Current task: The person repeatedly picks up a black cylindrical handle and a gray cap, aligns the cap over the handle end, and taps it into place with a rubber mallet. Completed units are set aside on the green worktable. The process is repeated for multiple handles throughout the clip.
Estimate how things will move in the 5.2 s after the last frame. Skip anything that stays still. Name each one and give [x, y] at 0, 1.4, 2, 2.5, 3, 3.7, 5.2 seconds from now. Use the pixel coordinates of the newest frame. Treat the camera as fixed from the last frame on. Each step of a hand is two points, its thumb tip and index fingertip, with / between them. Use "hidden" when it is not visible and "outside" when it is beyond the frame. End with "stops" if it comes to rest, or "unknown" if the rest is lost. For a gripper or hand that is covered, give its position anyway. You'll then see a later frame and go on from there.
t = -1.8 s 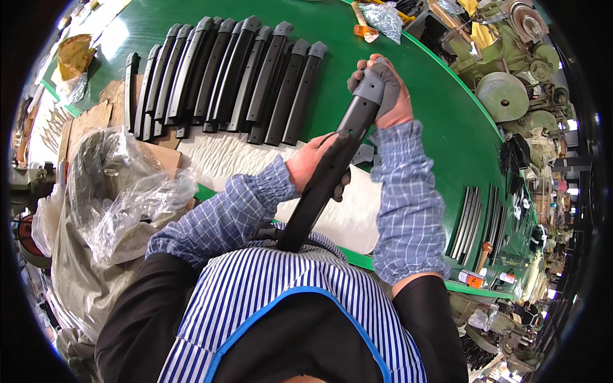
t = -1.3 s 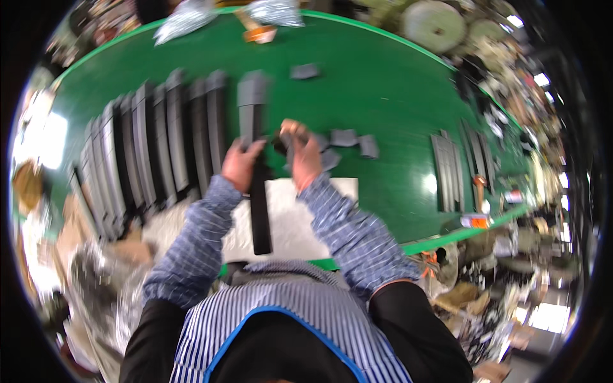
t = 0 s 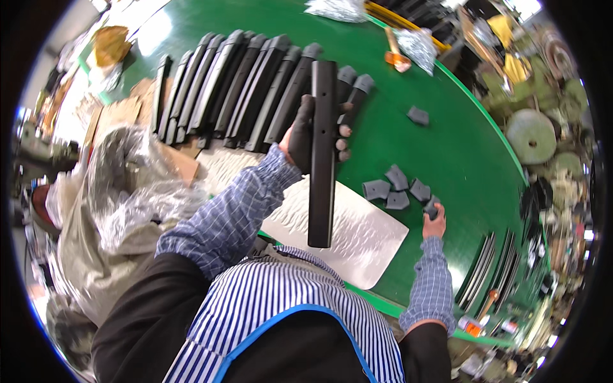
black tube handle: [323, 153] [324, 177] [329, 211] [337, 231] [338, 230] [352, 194] [315, 117]
gray plastic cap: [432, 206] [376, 254] [418, 111] [413, 142] [409, 156] [389, 146] [336, 64]
gray plastic cap: [419, 116] [419, 116] [419, 116] [419, 116] [419, 116] [419, 116] [409, 261]
left hand: [304, 97]/[350, 108] [333, 126]/[348, 134] [347, 156]/[370, 173] [365, 187]/[375, 202] [368, 194]/[375, 211] [363, 172]/[368, 177] [402, 246]/[403, 238]
right hand: [425, 212]/[437, 205] [404, 240]/[398, 229] [440, 100]/[444, 94] [424, 120]/[422, 113] [415, 135]/[416, 129] [404, 124]/[398, 123] [398, 259]/[406, 257]

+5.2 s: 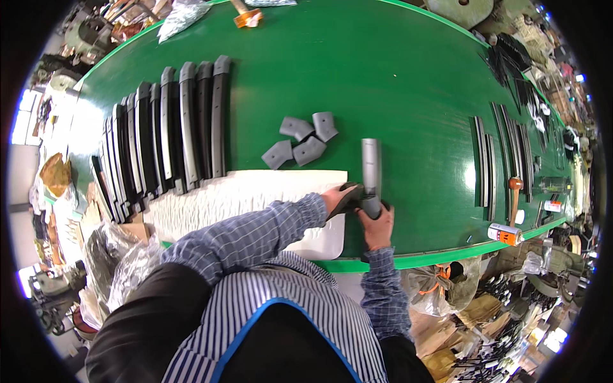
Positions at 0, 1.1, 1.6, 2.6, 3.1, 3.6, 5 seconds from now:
black tube handle: [371, 170] [170, 205] [194, 221] [231, 146] [220, 131] [229, 124] [229, 124]
gray plastic cap: [372, 206] [257, 85] [234, 90] [225, 67] [232, 72] stops
black tube handle: hidden hidden hidden [484, 161] [479, 147] [412, 151] [155, 155]
gray plastic cap: [308, 150] [308, 150] [308, 150] [308, 150] [308, 150] [308, 150] [318, 195]
black tube handle: hidden hidden hidden [496, 178] [489, 159] [435, 170] [429, 175]
left hand: [354, 194]/[356, 182] [146, 146]/[189, 140] [205, 184]/[229, 169] [240, 115]/[238, 112] [213, 124]/[205, 107] [278, 203]/[282, 185] [147, 114]/[180, 96]
right hand: [357, 210]/[371, 201] [224, 75]/[234, 54] [195, 76]/[201, 59] [356, 145]/[356, 139] [472, 173]/[493, 170] [409, 190]/[422, 179] [322, 203]/[323, 180]

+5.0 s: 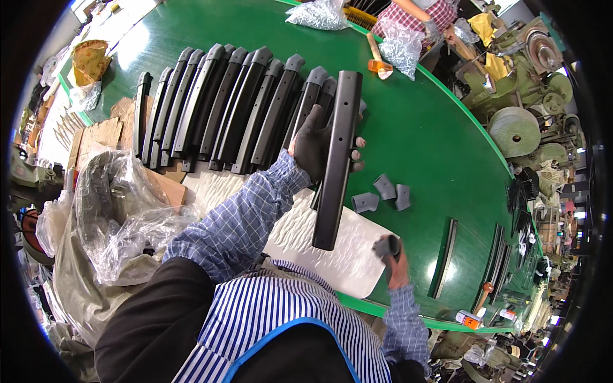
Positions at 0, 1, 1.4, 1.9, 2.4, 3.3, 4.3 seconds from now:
black tube handle: [337, 160] [315, 224] [351, 225] [349, 233] [339, 220] [319, 141] [319, 141]
gray plastic cap: [387, 247] [323, 281] [429, 180] [402, 169] [396, 151] [329, 88] [329, 88]
black tube handle: [444, 259] [444, 259] [444, 259] [444, 259] [444, 259] [340, 198] [332, 175]
gray plastic cap: [402, 196] [402, 196] [402, 196] [402, 196] [402, 196] [402, 196] [385, 247]
left hand: [317, 103]/[362, 118] [330, 180]/[345, 185] [363, 206]/[371, 209] [363, 219]/[370, 215] [355, 194]/[357, 194] [371, 176]/[376, 178] [308, 182]/[315, 166]
right hand: [384, 254]/[387, 236] [321, 298]/[322, 274] [455, 185]/[466, 173] [421, 152]/[426, 143] [409, 166]/[411, 158] [397, 208]/[401, 200] [405, 246]/[389, 229]

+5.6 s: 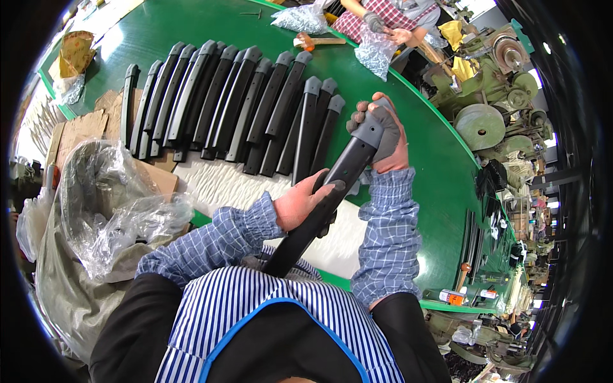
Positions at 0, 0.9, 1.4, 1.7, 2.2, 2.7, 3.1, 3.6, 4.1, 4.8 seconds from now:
black tube handle: [323, 146] [323, 146] [323, 146] [323, 146] [323, 146] [323, 146] [323, 146] [323, 146] [323, 146] [308, 156]
black tube handle: [321, 206] [234, 125] [147, 219] [126, 220] [99, 151] [97, 167] [103, 164] [112, 156] [209, 142] [371, 113]
gray plastic cap: [370, 131] [243, 89] [91, 184] [66, 202] [85, 134] [98, 127] [99, 128] [101, 127] [294, 158] [377, 158]
orange rubber mallet with wooden handle: [314, 42] [314, 42] [315, 42] [321, 48] [331, 65] [83, 96] [55, 59] hidden [409, 132] [360, 171]
left hand: [336, 185]/[340, 175] [226, 150]/[226, 146] [115, 206]/[122, 209] [98, 215]/[102, 218] [124, 155]/[112, 141] [120, 160]/[116, 152] [122, 156]/[117, 148] [125, 151]/[120, 145] [242, 159]/[250, 137] [325, 151]/[331, 125]
right hand: [376, 106]/[376, 96] [247, 75]/[240, 81] [333, 44]/[329, 44] [325, 51]/[321, 40] [324, 62]/[329, 50] [82, 121]/[82, 87] [52, 109]/[68, 87] unknown

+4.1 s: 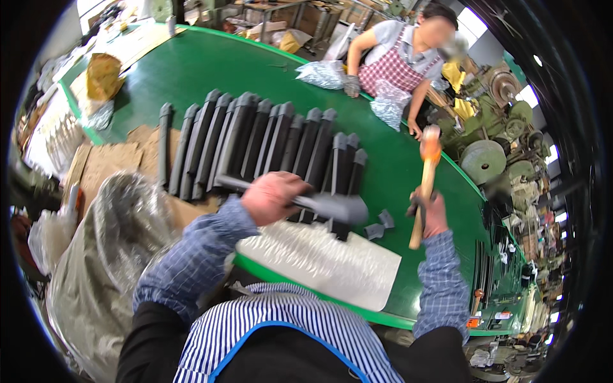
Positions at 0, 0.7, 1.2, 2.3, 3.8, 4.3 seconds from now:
black tube handle: [352, 191] [338, 204] [349, 230] [365, 286] [157, 219] [150, 228]
gray plastic cap: [360, 156] [361, 157] [385, 188] hidden [133, 191] [130, 201]
black tube handle: [268, 192] [388, 164] stops
gray plastic cap: [343, 209] [395, 203] stops
orange rubber mallet with wooden handle: [426, 182] [389, 209] [390, 221] [389, 262] [152, 156] [153, 174]
left hand: [296, 209]/[304, 191] [351, 200]/[356, 176] [358, 209]/[352, 207] [371, 263]/[368, 261] [180, 209]/[174, 203] [178, 213]/[172, 208]
right hand: [414, 195]/[418, 192] [375, 226]/[380, 220] [377, 230]/[381, 227] [376, 266]/[379, 267] [190, 183]/[184, 149] [191, 200]/[187, 165]

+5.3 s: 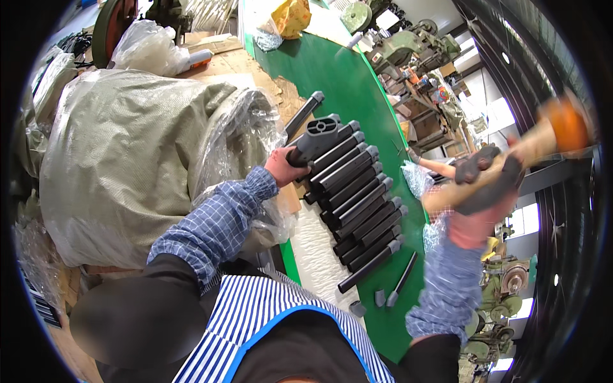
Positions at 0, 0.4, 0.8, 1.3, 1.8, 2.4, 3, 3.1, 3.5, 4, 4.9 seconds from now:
black tube handle: [295, 160] [396, 221] [418, 268] [432, 270] hidden hidden hidden hidden hidden hidden hidden
gray plastic cap: [319, 136] [408, 224] [406, 301] [419, 286] hidden hidden hidden hidden hidden hidden hidden
black tube handle: [365, 271] [365, 271] [366, 269] [367, 266] [358, 216] [300, 168] [391, 211] [392, 213] [361, 187] [295, 158] [305, 157]
gray plastic cap: [394, 247] [394, 247] [394, 247] [389, 246] [393, 162] [314, 124] [386, 129] [387, 135] [369, 116] [316, 126] [317, 135]
orange rubber mallet with wooden handle: [522, 153] [455, 282] [389, 346] [415, 308] [427, 299] [382, 206] [399, 219] [398, 225] [389, 223] [400, 174] [477, 155]
left hand: [308, 168]/[304, 159] [349, 223]/[357, 213] [394, 281]/[397, 284] [358, 267]/[372, 247] [353, 203]/[354, 181] [309, 175]/[307, 156] [381, 204]/[382, 184] [383, 207]/[383, 185] [352, 186]/[354, 167] [303, 167]/[296, 158] [306, 166]/[300, 158]
right hand: [404, 166]/[397, 160] [450, 289]/[442, 282] [387, 345]/[381, 344] [409, 318]/[409, 308] [413, 320]/[412, 301] [369, 230]/[374, 213] [383, 245]/[400, 232] [383, 249]/[400, 237] [375, 250]/[388, 237] [406, 196]/[405, 176] [461, 181]/[454, 170]

